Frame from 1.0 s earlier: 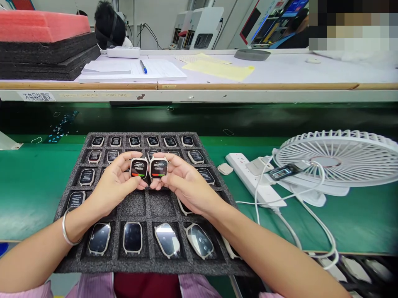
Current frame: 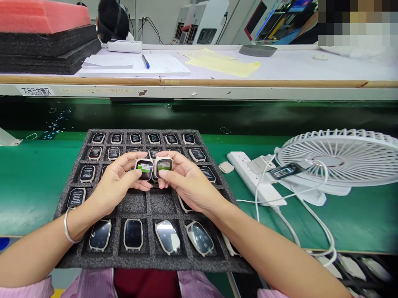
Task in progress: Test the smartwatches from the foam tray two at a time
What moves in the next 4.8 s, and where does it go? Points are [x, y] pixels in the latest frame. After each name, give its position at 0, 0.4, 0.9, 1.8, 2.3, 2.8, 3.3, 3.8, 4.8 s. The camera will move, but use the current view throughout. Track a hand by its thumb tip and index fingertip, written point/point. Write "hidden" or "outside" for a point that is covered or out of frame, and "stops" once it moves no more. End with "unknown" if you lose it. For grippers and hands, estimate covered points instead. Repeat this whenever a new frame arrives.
silver smartwatch: [144, 170] [143, 170] [137, 157] hidden hidden hidden [124, 164] [136, 165] [134, 166]
silver smartwatch: [164, 167] [162, 166] [162, 155] outside outside outside [154, 153] [156, 159] [157, 162]
left hand: [145, 172]/[146, 156] [142, 174]/[145, 155] [137, 159]/[140, 135] unknown
right hand: [157, 173]/[156, 157] [157, 176]/[155, 157] [168, 140]/[156, 143] unknown

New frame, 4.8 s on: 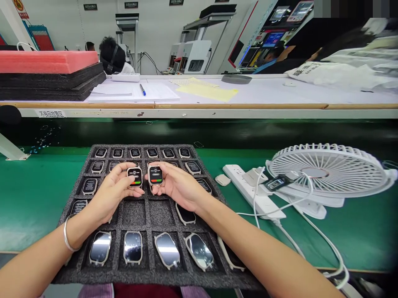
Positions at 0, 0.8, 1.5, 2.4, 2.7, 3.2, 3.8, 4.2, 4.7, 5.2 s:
silver smartwatch: [134, 176] [139, 181] [137, 213] [138, 184] stops
silver smartwatch: [155, 175] [157, 179] [161, 198] [159, 188] [159, 184] stops
silver smartwatch: [185, 214] [185, 214] hidden [196, 223] [44, 189] [65, 193] [135, 145] [132, 159] stops
silver smartwatch: hidden hidden hidden [214, 218] [250, 216] [226, 185] [154, 146] [145, 159] [147, 158] [148, 157]
dark gray foam tray of smartwatches: [147, 204] [147, 204] [147, 204] [147, 204] [147, 204] [147, 180] stops
left hand: [138, 174]/[135, 167] [140, 176]/[140, 170] [137, 221]/[140, 205] [197, 228]/[195, 224] [62, 179]/[61, 189] [77, 190]/[70, 196] [148, 150]/[138, 146] [140, 161]/[137, 153] stops
right hand: [156, 163]/[150, 166] [149, 179]/[150, 172] [160, 213]/[150, 193] [206, 215]/[214, 220] [242, 210]/[233, 205] [223, 187]/[215, 182] [153, 141]/[153, 144] [150, 163]/[146, 153] [153, 162]/[146, 153] [155, 162]/[146, 152]

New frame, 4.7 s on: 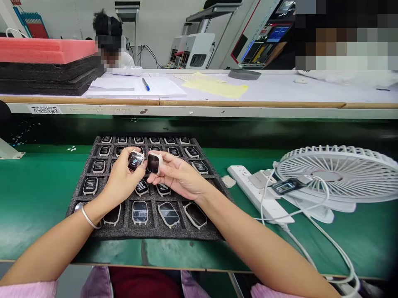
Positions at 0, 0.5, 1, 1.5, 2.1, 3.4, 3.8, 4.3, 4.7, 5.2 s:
silver smartwatch: [136, 161] [136, 161] [137, 162] [136, 161] [134, 160] [140, 158] [143, 163] [144, 164] stops
silver smartwatch: [154, 163] [155, 162] [155, 162] [156, 161] [158, 159] [157, 159] [160, 161] stops
left hand: [144, 164]/[140, 152] [144, 166]/[141, 152] [145, 166]/[143, 153] [145, 166]/[142, 153] [145, 164]/[140, 151] [141, 153]/[139, 147] [145, 161]/[143, 152] [145, 167]/[144, 155] [148, 167]/[144, 155] [149, 168]/[145, 156]
right hand: [159, 166]/[150, 154] [161, 166]/[150, 153] [160, 165]/[150, 153] [162, 164]/[151, 152] [163, 162]/[154, 150] [160, 156]/[153, 150] [159, 164]/[157, 153] [158, 164]/[157, 154] [158, 167]/[156, 154] [157, 168]/[158, 154]

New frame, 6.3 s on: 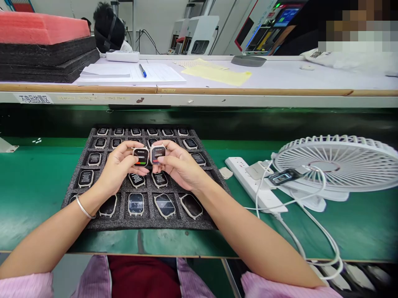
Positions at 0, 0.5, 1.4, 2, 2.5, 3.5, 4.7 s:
silver smartwatch: [141, 156] [140, 155] hidden [130, 129] [140, 126] [143, 130] [138, 192]
silver smartwatch: [158, 154] [157, 153] hidden [175, 133] [173, 129] [173, 130] [170, 197]

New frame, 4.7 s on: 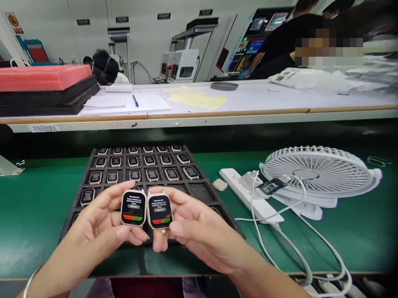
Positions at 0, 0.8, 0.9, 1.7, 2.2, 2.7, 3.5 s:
silver smartwatch: [134, 208] [134, 216] [135, 218] [136, 210] [136, 207] [135, 208] [132, 199]
silver smartwatch: [160, 211] [152, 216] [153, 217] [154, 208] [155, 206] [155, 207] [152, 197]
left hand: [133, 217]/[133, 183] [138, 224]/[132, 200] [137, 224]/[133, 201] [134, 211]/[135, 194] [138, 215]/[136, 193] [139, 219]/[134, 192] [140, 213]/[131, 183]
right hand: [166, 224]/[148, 194] [151, 231]/[147, 204] [151, 232]/[148, 205] [149, 214]/[149, 198] [154, 215]/[151, 194] [155, 215]/[151, 195] [151, 210]/[148, 184]

